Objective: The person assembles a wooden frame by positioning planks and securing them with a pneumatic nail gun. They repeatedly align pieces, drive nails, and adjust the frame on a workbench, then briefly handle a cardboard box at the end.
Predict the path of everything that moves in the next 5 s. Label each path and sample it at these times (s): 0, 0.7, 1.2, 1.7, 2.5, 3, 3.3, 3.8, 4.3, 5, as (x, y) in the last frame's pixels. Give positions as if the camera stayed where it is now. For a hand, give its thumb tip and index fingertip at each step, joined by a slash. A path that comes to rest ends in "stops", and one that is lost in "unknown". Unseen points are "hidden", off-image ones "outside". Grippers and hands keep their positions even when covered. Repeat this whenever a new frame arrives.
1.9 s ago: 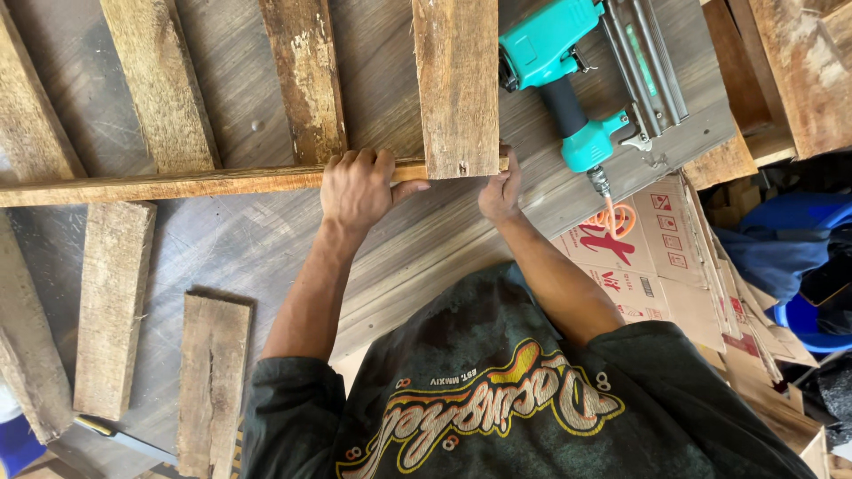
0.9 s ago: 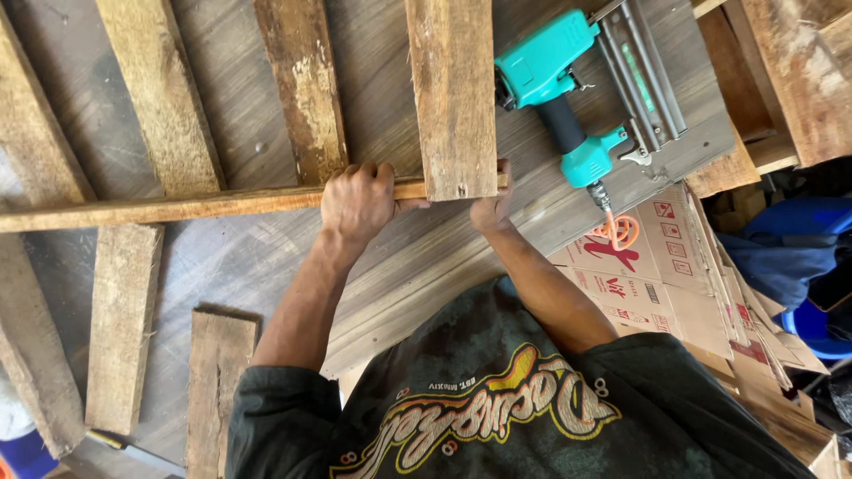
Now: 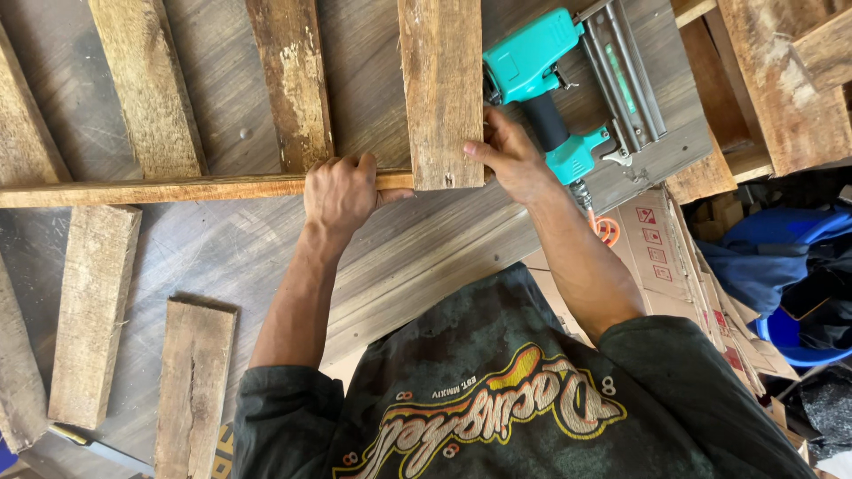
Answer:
teal pneumatic nail gun: (566, 100) (566, 100) (566, 100) (566, 100) (566, 100) (566, 100) (566, 100) (573, 82) (634, 101) (626, 151)
light wooden plank with a knot hole: (442, 77) (439, 60) (440, 54) (441, 57) (436, 54) (436, 42) (435, 38) (436, 40) (439, 40) (442, 47)
slatted wooden frame: (224, 106) (224, 91) (231, 80) (230, 82) (227, 79) (225, 71) (222, 66) (216, 71) (216, 76) (220, 81)
left hand: (410, 195)/(364, 181) (413, 185)/(401, 145) (413, 187)/(408, 152) (417, 183)/(414, 150) (414, 174)/(412, 142) (415, 170)/(412, 140) (415, 169)/(411, 141) (414, 172)/(410, 141) (419, 172)/(413, 132) (416, 166)/(415, 131)
right hand: (461, 141)/(460, 115) (464, 142)/(467, 120) (468, 142)/(469, 118) (466, 146)/(465, 115) (480, 169)/(483, 133) (485, 170)/(483, 126) (504, 143)/(538, 82) (568, 136)/(593, 68) (627, 180)/(626, 162) (740, 173)/(725, 162)

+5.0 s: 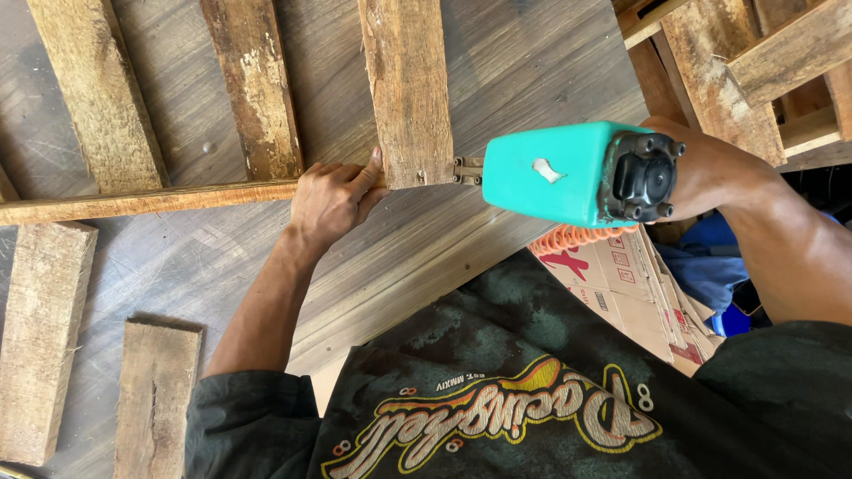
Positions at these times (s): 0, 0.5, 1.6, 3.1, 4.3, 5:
teal pneumatic nail gun: (579, 173) (551, 195) (533, 168) (475, 156) (509, 161) (531, 169)
left hand: (383, 188)/(382, 155) (388, 191)/(381, 151) (388, 193)/(379, 152) (408, 229)/(356, 135) (411, 226)/(384, 140) (409, 203)/(386, 143)
right hand: (676, 195)/(663, 186) (647, 210)/(623, 207) (585, 216)/(614, 188) (542, 203)/(547, 179) (558, 215)/(558, 191) (562, 216)/(569, 196)

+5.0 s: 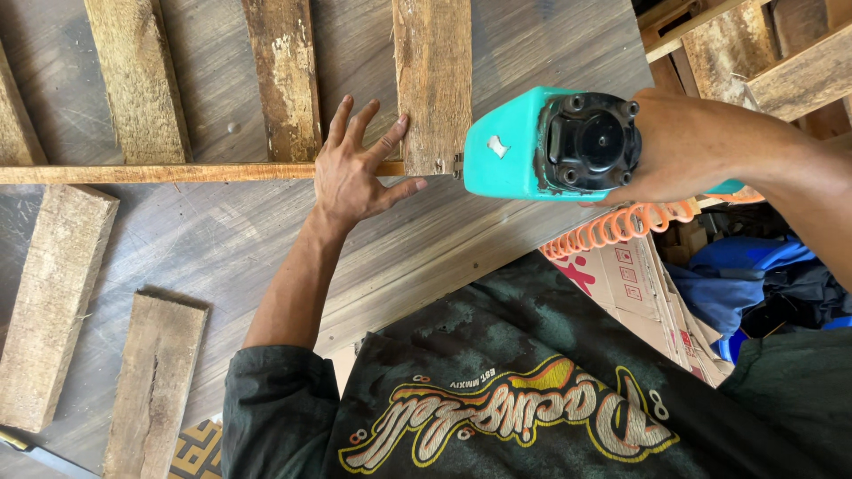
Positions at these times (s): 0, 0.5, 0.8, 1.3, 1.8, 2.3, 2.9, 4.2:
teal pneumatic nail gun: (555, 146) (562, 140) (575, 138) (578, 135) (554, 134) (573, 106) (553, 109) (553, 109)
light wooden plank with a knot hole: (433, 67) (433, 67) (433, 67) (433, 67) (433, 67) (433, 67) (432, 20) (363, 40)
left hand: (427, 184)/(410, 121) (429, 184)/(410, 120) (433, 186)/(406, 117) (455, 177)/(410, 112) (478, 172)/(421, 86) (476, 162)/(420, 90) (472, 172)/(434, 109) (377, 203)/(306, 155)
right hand: (584, 196)/(591, 180) (587, 196)/(590, 170) (612, 204)/(606, 166) (583, 192)/(591, 135) (517, 172)/(531, 128) (521, 120)/(548, 83) (429, 68)/(428, 37) (380, 48)/(388, 33)

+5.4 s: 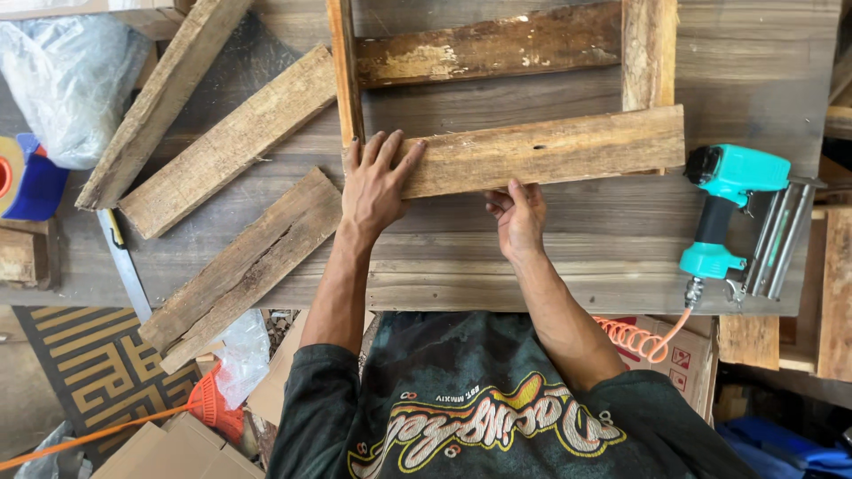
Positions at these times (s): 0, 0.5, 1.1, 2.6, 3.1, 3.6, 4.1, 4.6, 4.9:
small wooden block: (19, 253) (19, 253) hidden (54, 232) (387, 185) (544, 204) (522, 192) stops
left hand: (402, 203)/(422, 145) (438, 226)/(422, 173) (330, 246)/(278, 224) (159, 233)/(77, 247) (382, 214)/(370, 196) (521, 226)/(501, 195) (479, 208)/(472, 194) (490, 194)/(482, 175) (495, 199)/(483, 176)
right hand: (511, 182)/(516, 182) (484, 217)/(482, 207) (315, 265)/(316, 261) (124, 219)/(113, 201) (413, 201)/(427, 167) (528, 219)/(544, 195) (517, 200)/(525, 179) (533, 193)/(534, 191) (535, 200)/(536, 185)

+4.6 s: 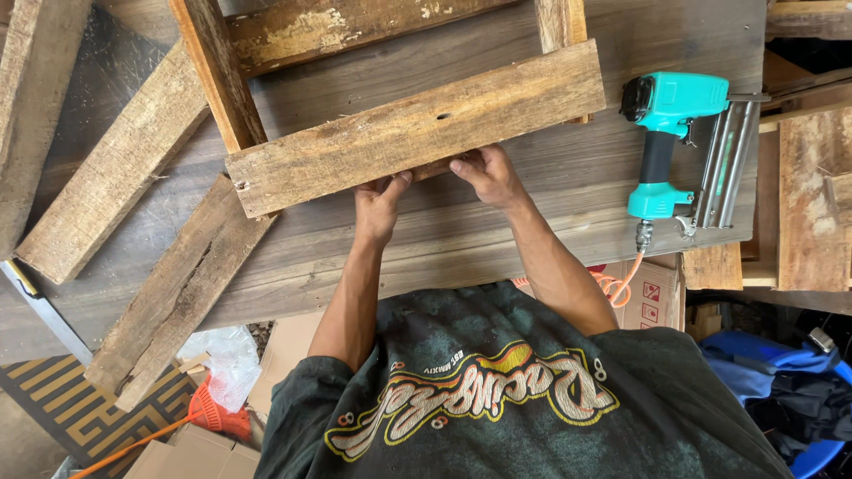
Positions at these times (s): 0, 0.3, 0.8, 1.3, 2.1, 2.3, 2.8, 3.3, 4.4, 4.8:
left hand: (409, 173)/(396, 155) (413, 178)/(397, 155) (410, 186)/(397, 166) (405, 189)/(395, 184) (416, 182)/(398, 192) (412, 175)/(396, 180) (418, 180)/(393, 166) (413, 176)/(384, 156) (419, 167)/(381, 155) (420, 185)/(403, 196)
right hand: (455, 164)/(456, 161) (462, 169)/(461, 152) (462, 166)/(461, 155) (461, 166)/(467, 162) (454, 159)/(466, 162) (449, 151)/(463, 156) (441, 156)/(458, 137) (445, 156)/(460, 141) (448, 165)/(484, 164) (463, 163)/(466, 160)

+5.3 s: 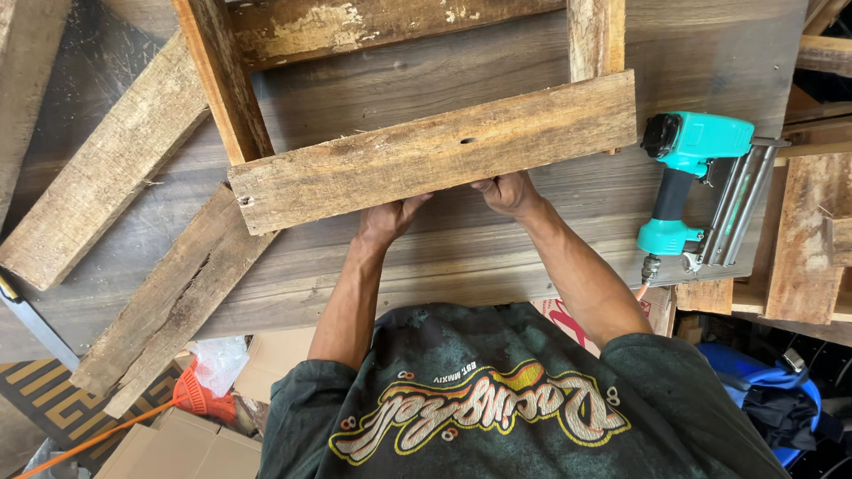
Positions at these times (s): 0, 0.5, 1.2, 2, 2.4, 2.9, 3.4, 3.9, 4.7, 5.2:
slatted wooden frame: (405, 47) (405, 47) (405, 47) (405, 47) (412, 44) (418, 26) (439, 34) stops
left hand: (426, 205)/(405, 211) (431, 194)/(408, 187) (436, 191)/(409, 185) (425, 206)/(383, 168) (413, 173)/(413, 172) (407, 180)/(409, 170) (421, 168)/(419, 161) (445, 208)/(411, 169) (452, 223)/(410, 175) (525, 217)/(517, 190)
right hand: (478, 180)/(477, 167) (472, 173)/(470, 158) (452, 172)/(490, 179) (471, 197)/(488, 164) (509, 139)/(510, 117) (504, 158)/(509, 134) (518, 162)/(518, 144) (458, 200)/(478, 171) (454, 215)/(476, 175) (545, 224)/(521, 206)

